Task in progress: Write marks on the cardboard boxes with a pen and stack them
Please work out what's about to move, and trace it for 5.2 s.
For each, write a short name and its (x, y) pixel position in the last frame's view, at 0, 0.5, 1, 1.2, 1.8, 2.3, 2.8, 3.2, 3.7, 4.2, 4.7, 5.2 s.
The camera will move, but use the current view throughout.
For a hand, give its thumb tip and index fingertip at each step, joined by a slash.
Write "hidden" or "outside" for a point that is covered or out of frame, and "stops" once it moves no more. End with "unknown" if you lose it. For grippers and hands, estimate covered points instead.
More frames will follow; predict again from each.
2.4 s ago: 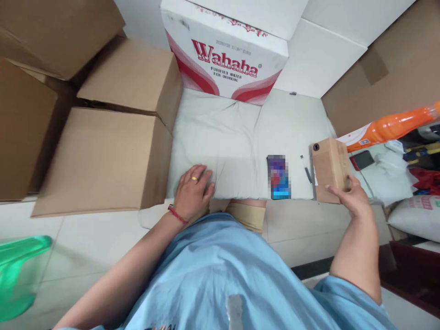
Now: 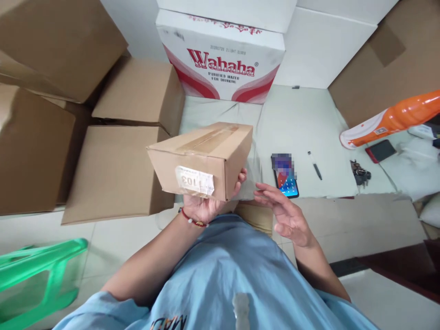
small taped cardboard box with white label: (203, 160) (232, 116) (253, 156) (260, 168) (239, 183) (233, 168) (235, 171) (234, 174) stops
pen with black tip: (316, 170) (316, 170) (316, 170) (316, 170) (316, 170) (315, 166) (258, 129) (245, 130) (240, 132) (244, 133) (245, 131) (246, 135)
left hand: (209, 161)/(229, 160) (185, 118)/(227, 127) unknown
right hand: (275, 229)/(265, 194) (279, 227)/(269, 196) (278, 199)/(276, 177) (261, 201)/(260, 182) (271, 194)/(269, 180) (315, 170)/(316, 167) (244, 129)/(247, 127) (230, 132)/(229, 135) (226, 132)/(226, 137) (229, 135)/(230, 142) (233, 132)/(232, 137) (231, 135)/(235, 143)

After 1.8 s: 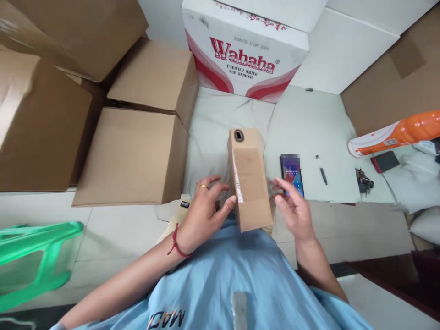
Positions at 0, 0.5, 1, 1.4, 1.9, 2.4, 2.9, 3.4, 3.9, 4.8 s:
small taped cardboard box with white label: (250, 180) (246, 165) (247, 168) (245, 170) (243, 169) (244, 170) (244, 170) (244, 171) (244, 171) (248, 170)
pen with black tip: (323, 174) (320, 170) (279, 128) (263, 127) (258, 129) (261, 130) (263, 129) (264, 132) (260, 132) (271, 168)
left hand: (233, 196)/(231, 191) (271, 194)/(272, 193) (269, 185)/(268, 172) (265, 184)/(269, 179) (264, 182)/(267, 183) (264, 185)/(268, 183) (263, 184)/(267, 181) (263, 185)/(268, 182) (263, 185)/(268, 182) (259, 183)/(267, 182)
right hand: (280, 194)/(278, 180) (320, 174)/(321, 172) (264, 126)/(265, 125) (247, 128)/(246, 131) (243, 128)/(243, 133) (245, 131)/(246, 138) (249, 128)/(248, 134) (247, 132)/(251, 140) (243, 133)/(244, 140) (277, 173)/(274, 160)

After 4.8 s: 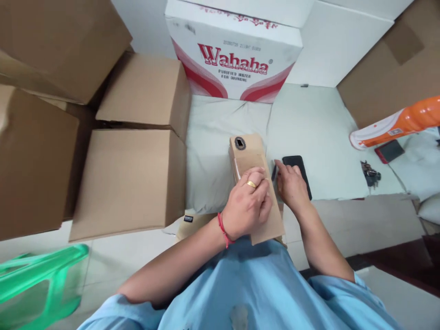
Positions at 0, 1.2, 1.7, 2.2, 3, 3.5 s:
small taped cardboard box with white label: (253, 179) (264, 186) (263, 192) (262, 198) (260, 195) (265, 185)
black smartphone: (298, 172) (294, 168) (258, 172) (318, 165) (296, 177) (301, 180)
left hand: (266, 192)/(274, 190) (264, 236)/(274, 216) (262, 235)/(269, 227) (264, 238)/(275, 219) (262, 238)/(273, 221) (252, 249)/(266, 229)
right hand: (281, 176)/(277, 162) (280, 185)/(303, 168) (240, 190)/(274, 170) (291, 177)/(325, 168) (288, 181)/(307, 173) (258, 231)/(279, 189)

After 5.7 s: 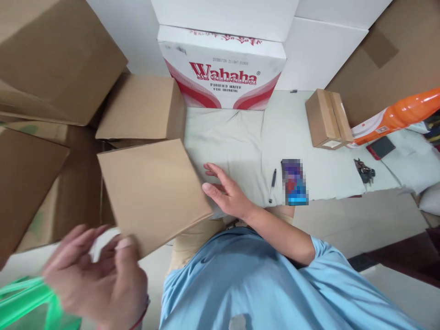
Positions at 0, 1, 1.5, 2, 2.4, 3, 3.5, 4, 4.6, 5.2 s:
plain cardboard box with torn corner: (155, 194) (244, 168) (227, 197) (207, 182) (209, 152) (245, 159) (249, 168) (226, 178) (235, 173) (247, 173)
pen with black tip: (272, 184) (272, 184) (272, 184) (272, 184) (272, 184) (272, 184) (272, 184) (272, 184) (267, 169) (253, 126)
left hand: (185, 255)/(182, 218) (226, 236)/(199, 183) (182, 210)/(213, 203) (199, 200)/(229, 197) (192, 173)/(211, 167) (221, 185)/(217, 162) (251, 235)/(246, 198) (209, 223)/(188, 187) (231, 215)/(220, 187) (252, 212)/(230, 182)
right hand: (201, 186)/(200, 165) (268, 194)/(270, 180) (280, 196)/(273, 187) (272, 210)/(276, 182) (285, 203)/(289, 178) (277, 187)/(272, 172) (265, 188)/(259, 186) (268, 192)/(259, 188) unknown

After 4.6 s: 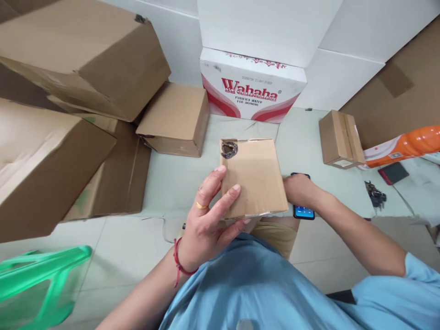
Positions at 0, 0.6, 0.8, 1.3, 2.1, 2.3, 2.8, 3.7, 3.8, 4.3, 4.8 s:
plain cardboard box with torn corner: (252, 178) (262, 180) (262, 179) (261, 178) (261, 176) (260, 176) (260, 176) (231, 178) (230, 178) (246, 188) (263, 200)
pen with black tip: (284, 171) (282, 139) (277, 147) (274, 148) (285, 142) (286, 145) (282, 149) (271, 177) (271, 178) (266, 192) (266, 192)
left hand: (244, 216)/(242, 188) (263, 217)/(245, 185) (260, 219)/(243, 187) (262, 219)/(245, 187) (263, 217)/(247, 184) (262, 218)/(247, 184) (261, 217)/(247, 184) (178, 177)/(180, 181) (179, 177)/(182, 183) unknown

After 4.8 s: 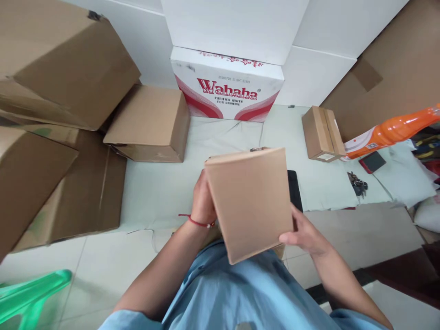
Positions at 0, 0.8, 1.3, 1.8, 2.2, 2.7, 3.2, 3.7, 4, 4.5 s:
plain cardboard box with torn corner: (249, 202) (320, 128) (216, 192) (223, 181) (232, 179) (219, 186) (197, 177) (206, 188) (236, 195) (304, 139)
black smartphone: (294, 190) (294, 190) (294, 190) (289, 188) (294, 186) (273, 185) (295, 177) (275, 191) (276, 177) (276, 177)
left hand: (218, 165)/(216, 175) (220, 203)/(215, 185) unknown
right hand: (279, 239)/(271, 202) (323, 178)/(319, 166) (272, 213)/(271, 180) (281, 201)/(299, 192) (286, 198)/(299, 184) (250, 210)/(283, 167) (283, 190)/(302, 174) (274, 201)/(281, 177) (277, 225)/(273, 183) (317, 151)/(316, 154)

